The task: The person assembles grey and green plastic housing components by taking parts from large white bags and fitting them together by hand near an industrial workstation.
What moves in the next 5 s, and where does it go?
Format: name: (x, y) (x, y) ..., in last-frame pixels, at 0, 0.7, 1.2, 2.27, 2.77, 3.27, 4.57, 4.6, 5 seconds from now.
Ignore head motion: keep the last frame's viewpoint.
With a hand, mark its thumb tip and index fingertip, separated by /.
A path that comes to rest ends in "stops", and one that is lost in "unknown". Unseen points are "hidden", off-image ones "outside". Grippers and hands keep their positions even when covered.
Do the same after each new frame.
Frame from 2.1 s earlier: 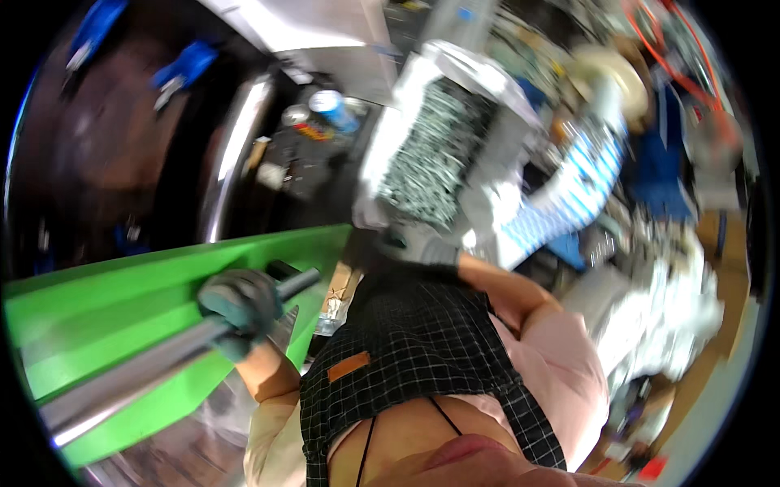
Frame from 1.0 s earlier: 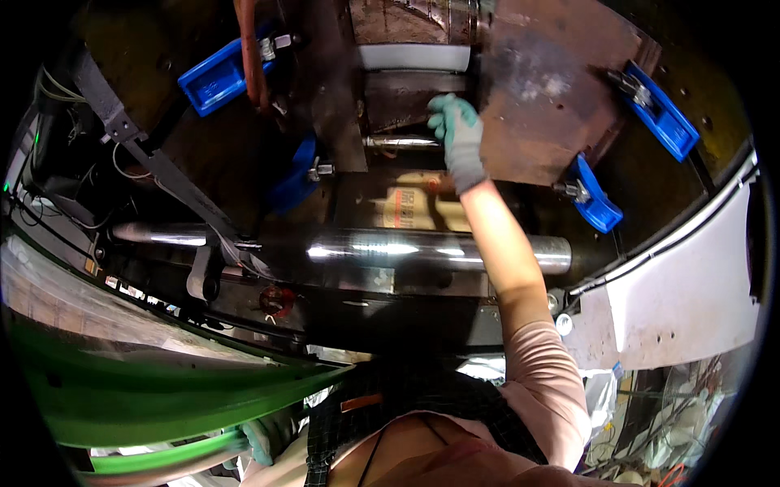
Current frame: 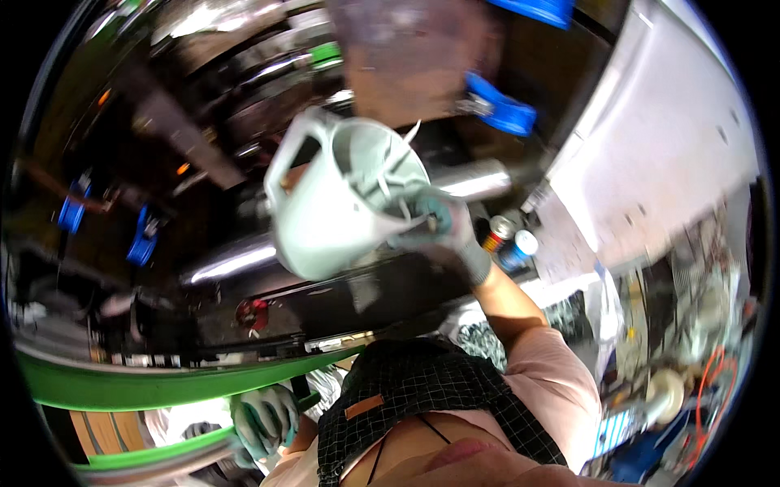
green sliding machine door: (158, 396) (603, 198) (591, 306) stops
green plastic jug body: (341, 201) (546, 421) (510, 427) (469, 413) outside outside outside stops
star-shaped plastic sprue: (384, 174) (548, 442) (504, 464) hidden hidden hidden hidden hidden hidden
left hand: (252, 456)/(264, 456) (669, 255)/(668, 249) (625, 404)/(638, 391) (473, 403)/(485, 391) outside outside outside outside outside
right hand: (400, 233)/(414, 212) (507, 467)/(527, 469) (471, 474)/(473, 474) outside/(543, 486) outside outside outside outside outside

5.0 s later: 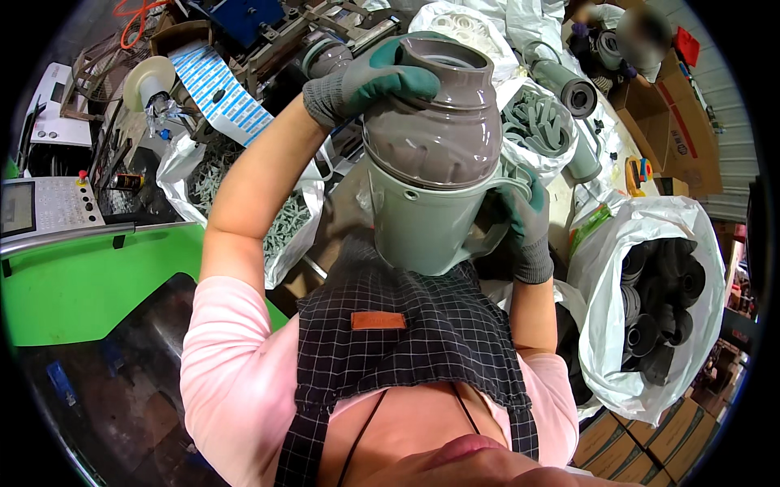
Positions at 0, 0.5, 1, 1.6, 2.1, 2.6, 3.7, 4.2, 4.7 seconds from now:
green plastic jug body: (429, 219) (448, 210) (443, 204) (446, 163) (373, 201) (393, 176) (424, 161) (340, 64) (318, 53)
grey domed jug top: (433, 116) (467, 111) (467, 121) (544, 92) (458, 246) (472, 227) (471, 204) (377, 98) (335, 66)
green jug with grey top: (327, 57) (327, 57) (327, 57) (327, 57) (327, 57) (327, 57) (323, 71) (323, 179) (350, 153)
small blue and white sticker: hidden hidden hidden hidden hidden (308, 174) (403, 152) hidden hidden
left hand: (414, 86)/(443, 57) (476, 81)/(491, 63) (477, 97)/(494, 90) (297, 122)/(280, 116) (255, 156)/(235, 143) (295, 177)/(294, 174) (350, 78)/(353, 85) (324, 261)/(326, 246) (331, 205)/(310, 179)
right hand: (504, 188)/(504, 168) (518, 183)/(519, 160) (472, 113)/(478, 74) (569, 91)/(539, 77) (483, 235)/(470, 225) (502, 219)/(484, 214) (485, 212)/(494, 209) (393, 98)/(392, 97) (354, 79)/(365, 82)

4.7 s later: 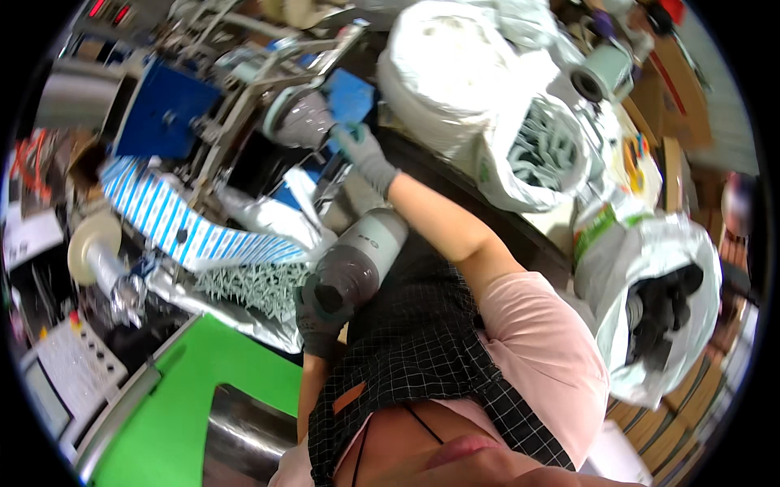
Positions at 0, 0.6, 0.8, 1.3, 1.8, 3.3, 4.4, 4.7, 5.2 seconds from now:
green plastic jug body: (283, 112) (305, 137) stops
green jug with grey top: (360, 258) (547, 237) (592, 243) (593, 238) (558, 260) (480, 295) (517, 307) (520, 288) (516, 283)
curved green carry handle: hidden hidden hidden (544, 135) (567, 195) (637, 255) (640, 324) (603, 319) (531, 308)
left hand: (349, 303)/(318, 277) (546, 189)/(551, 169) (569, 177)/(575, 153) (531, 193)/(535, 173) (567, 221)/(568, 205) (563, 281)/(574, 284) (535, 413)/(605, 399) (592, 382)/(638, 328) (591, 360)/(623, 310)
right hand: (335, 134)/(347, 127) (527, 243)/(554, 214) (563, 249)/(595, 227) (582, 240)/(602, 222) (570, 268)/(615, 249) (614, 356)/(636, 334) (588, 330)/(590, 318) (567, 361)/(575, 366) (563, 376)/(571, 376)

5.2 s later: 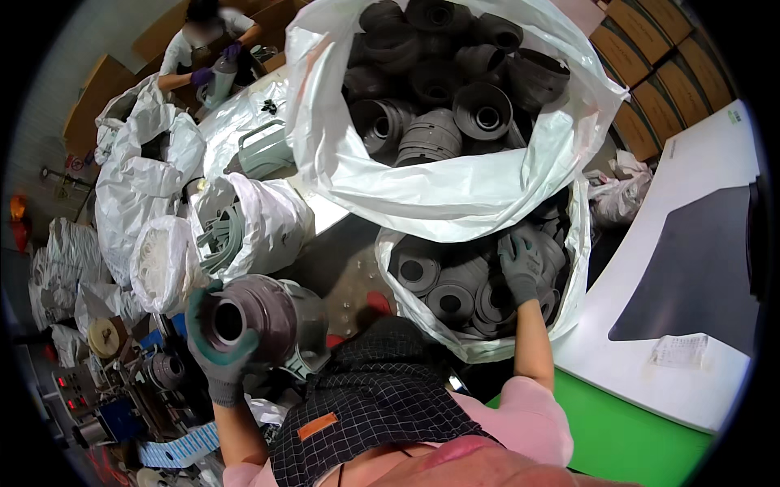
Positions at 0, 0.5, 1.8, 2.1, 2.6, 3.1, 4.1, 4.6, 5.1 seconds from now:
green sliding machine door: (628, 438) (628, 438) (628, 438) (628, 438) outside hidden outside outside outside
green jug with grey top: (266, 323) (248, 314) (169, 166) hidden hidden hidden hidden hidden hidden
curved green carry handle: (240, 344) (249, 373) hidden hidden hidden hidden hidden hidden hidden
grey threaded base cap: (536, 253) (234, 284) (180, 190) hidden hidden hidden hidden hidden hidden
left hand: (252, 334)/(196, 288) (175, 402)/(175, 377) (202, 426)/(198, 415) (220, 470)/(214, 478) outside outside outside outside outside
right hand: (501, 254)/(513, 238) (262, 310)/(263, 289) (191, 209)/(189, 218) (240, 337)/(246, 345) (266, 363)/(274, 362) (248, 401)/(252, 397) (338, 478)/(339, 474) (377, 478)/(377, 470) outside/(381, 486)

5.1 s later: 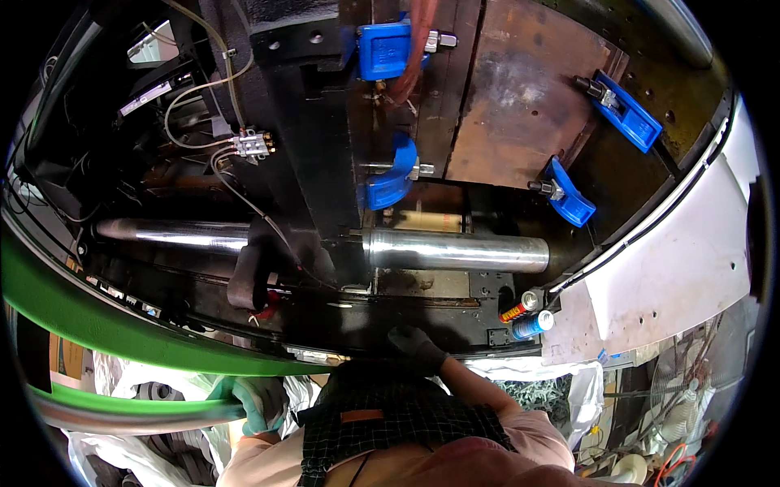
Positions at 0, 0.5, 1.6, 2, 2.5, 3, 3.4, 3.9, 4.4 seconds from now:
green sliding machine door: (122, 347) (132, 348) (123, 367) (246, 372) (695, 371) (673, 403) (92, 419) stops
green plastic jug body: outside outside outside outside outside outside outside outside (419, 486)
green plastic jug body: hidden hidden (377, 82) (511, 294) (536, 469) (501, 475) outside (460, 469) outside
star-shaped plastic sprue: hidden hidden hidden (548, 299) outside outside outside outside hidden
left hand: (254, 429)/(263, 422) (259, 424)/(269, 419) (235, 425)/(246, 420) (347, 456)/(366, 457) (640, 362)/(636, 370) (647, 379)/(653, 364) outside (489, 463)/(503, 455) outside
right hand: (390, 338)/(392, 338) (413, 264)/(408, 262) (424, 100)/(422, 105) (530, 351)/(546, 339) outside outside outside outside outside

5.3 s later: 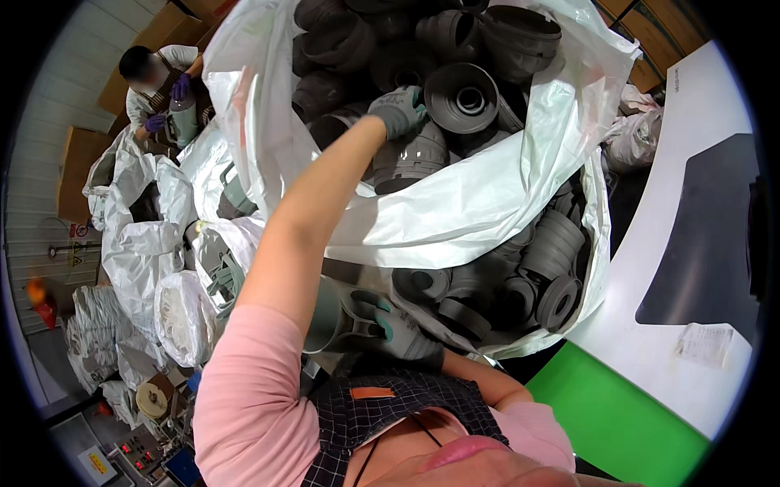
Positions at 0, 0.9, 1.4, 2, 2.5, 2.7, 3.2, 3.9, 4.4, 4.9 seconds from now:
green plastic jug body: (335, 317) (343, 325) (336, 311) (325, 393) (320, 402) hidden hidden hidden hidden hidden
green plastic jug body: (335, 317) (332, 328) (322, 323) (297, 446) (293, 459) (275, 473) (283, 467) (319, 426) (280, 412) (270, 402)
grey domed jug top: hidden (380, 166) (264, 154) (222, 459) (231, 480) (223, 460) (237, 455) (305, 393) (310, 396) (294, 379)
left hand: (427, 109)/(417, 95) (366, 183)/(350, 160) (244, 221)/(230, 200) (198, 466)/(188, 446) (216, 486)/(201, 469) (204, 460)/(196, 447) (211, 457)/(204, 441) (246, 477)/(244, 481) (257, 480)/(254, 484) (276, 439)/(280, 438)
right hand: (361, 340)/(358, 305) (353, 340)/(344, 303) (346, 330)/(341, 293) (275, 423)/(271, 413) (258, 439)/(248, 427) (210, 454)/(191, 430) (207, 452)/(207, 443) (274, 391)/(288, 383) (288, 390)/(302, 386) (271, 373)/(282, 361)

